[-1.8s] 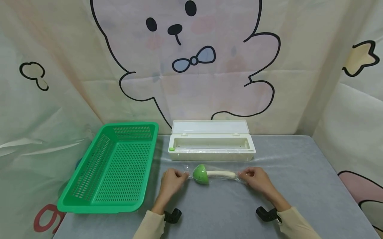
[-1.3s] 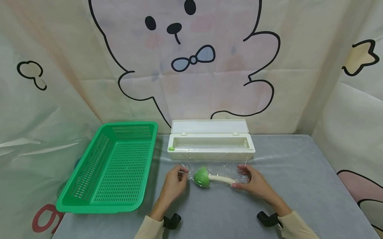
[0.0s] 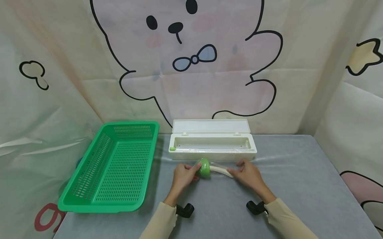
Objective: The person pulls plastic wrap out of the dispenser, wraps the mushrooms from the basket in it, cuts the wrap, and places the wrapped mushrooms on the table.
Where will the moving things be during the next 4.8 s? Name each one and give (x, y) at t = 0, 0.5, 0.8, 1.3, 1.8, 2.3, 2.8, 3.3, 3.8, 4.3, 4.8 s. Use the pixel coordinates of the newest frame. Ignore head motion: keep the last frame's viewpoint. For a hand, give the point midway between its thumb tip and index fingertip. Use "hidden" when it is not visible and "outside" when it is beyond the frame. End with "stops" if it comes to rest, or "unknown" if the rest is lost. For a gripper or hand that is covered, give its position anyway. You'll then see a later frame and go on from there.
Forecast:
left hand: (202, 169) (202, 168) (193, 164) (178, 147) (179, 147) (184, 147) (177, 147) stops
right hand: (236, 169) (238, 169) (245, 166) (253, 147) (251, 148) (251, 148) (231, 148) (184, 149) (183, 152) (186, 153) (187, 148)

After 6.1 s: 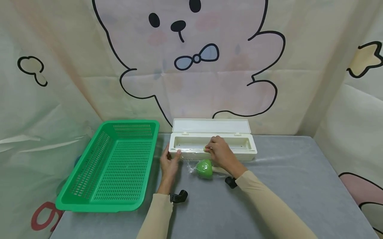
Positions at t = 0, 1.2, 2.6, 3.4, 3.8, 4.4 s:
green-capped toy mushroom: (212, 170) (212, 170) (212, 170) (216, 175) (219, 175) (225, 173)
green slide cutter: (206, 150) (236, 150) (253, 149) stops
left hand: (176, 148) (176, 147) (176, 147) (189, 160) (196, 167) (195, 169)
right hand: (207, 151) (238, 151) (258, 152) (241, 172) (239, 175) (240, 169)

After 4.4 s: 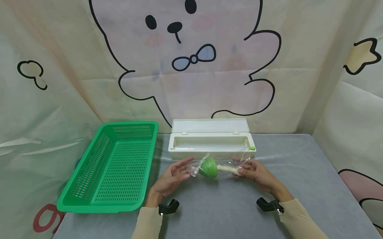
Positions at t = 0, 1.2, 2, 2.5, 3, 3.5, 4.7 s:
green-capped toy mushroom: (217, 168) (215, 165) (211, 166) (208, 165) stops
clear plastic wrap sheet: (220, 165) (218, 162) (215, 164) (213, 164) (212, 165) (211, 167) (209, 168)
left hand: (194, 168) (209, 156) (210, 160) (208, 158) (208, 157) (208, 156) (205, 160)
right hand: (240, 168) (230, 162) (221, 168) (219, 166) (217, 165) (219, 166) (216, 169)

